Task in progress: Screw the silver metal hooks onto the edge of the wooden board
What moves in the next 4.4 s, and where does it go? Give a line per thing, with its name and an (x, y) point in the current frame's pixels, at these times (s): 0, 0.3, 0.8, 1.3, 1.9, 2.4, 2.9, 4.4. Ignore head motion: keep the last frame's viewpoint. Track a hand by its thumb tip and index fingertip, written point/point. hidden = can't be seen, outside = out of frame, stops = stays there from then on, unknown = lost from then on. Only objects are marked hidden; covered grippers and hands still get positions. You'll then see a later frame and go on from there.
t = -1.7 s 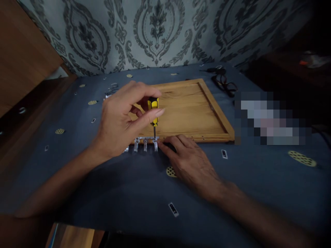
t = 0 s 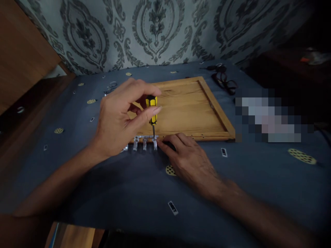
left hand: (159, 107)/(162, 97) (159, 108)/(161, 96) (160, 109)/(163, 97) (156, 106)/(163, 95) (157, 107)/(158, 94) (156, 106)/(159, 97) (156, 107)/(155, 99) (156, 108)/(163, 96)

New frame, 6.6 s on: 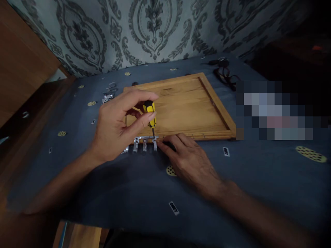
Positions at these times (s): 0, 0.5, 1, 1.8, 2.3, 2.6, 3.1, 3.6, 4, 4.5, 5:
left hand: (155, 114)/(162, 103) (156, 114)/(161, 100) (157, 115)/(161, 101) (156, 115)/(161, 101) (158, 115)/(163, 105) (156, 114)/(160, 101) stops

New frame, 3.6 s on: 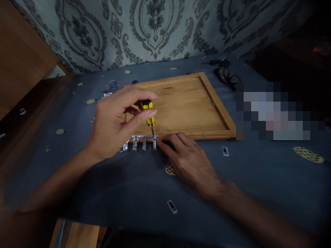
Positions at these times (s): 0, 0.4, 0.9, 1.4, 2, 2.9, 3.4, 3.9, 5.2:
yellow and black screwdriver: (150, 118) (150, 118) (150, 118) (150, 118) (151, 119) (144, 111) (148, 117) (139, 102) (151, 116)
left hand: (158, 111)/(157, 100) (155, 110)/(158, 100) (154, 112)/(156, 98) (155, 111)/(159, 99) (156, 113)/(159, 102) (148, 104)/(150, 87) (153, 109)/(153, 96) (135, 91)/(131, 84) (86, 94)/(85, 90)

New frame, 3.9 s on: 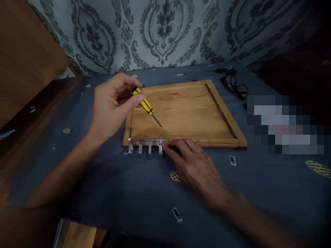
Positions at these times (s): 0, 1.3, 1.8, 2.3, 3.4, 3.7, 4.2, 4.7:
yellow and black screwdriver: (147, 107) (156, 120) stops
small metal screw: hidden hidden hidden hidden (141, 130) (155, 131) hidden hidden
left hand: (146, 96)/(142, 89) (94, 95)/(93, 92) (108, 107)/(107, 102) (110, 105)/(109, 101) (144, 130)/(144, 133) (155, 133)/(152, 135) (162, 139)/(160, 142) (162, 139)/(160, 143)

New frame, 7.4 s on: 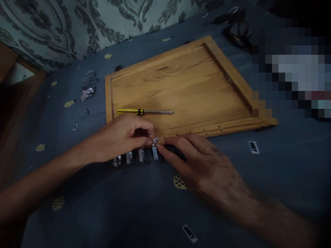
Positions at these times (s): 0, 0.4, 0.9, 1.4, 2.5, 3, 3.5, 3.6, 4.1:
yellow and black screwdriver: (144, 112) (144, 112) (144, 112) (144, 112) (142, 111) (138, 110) (82, 92) (76, 97) (114, 128)
left hand: (152, 141)/(150, 146) (152, 140)/(150, 146) (140, 146)/(154, 143) (139, 148)/(155, 145) (125, 119)/(133, 110) (120, 116)/(122, 112) unknown

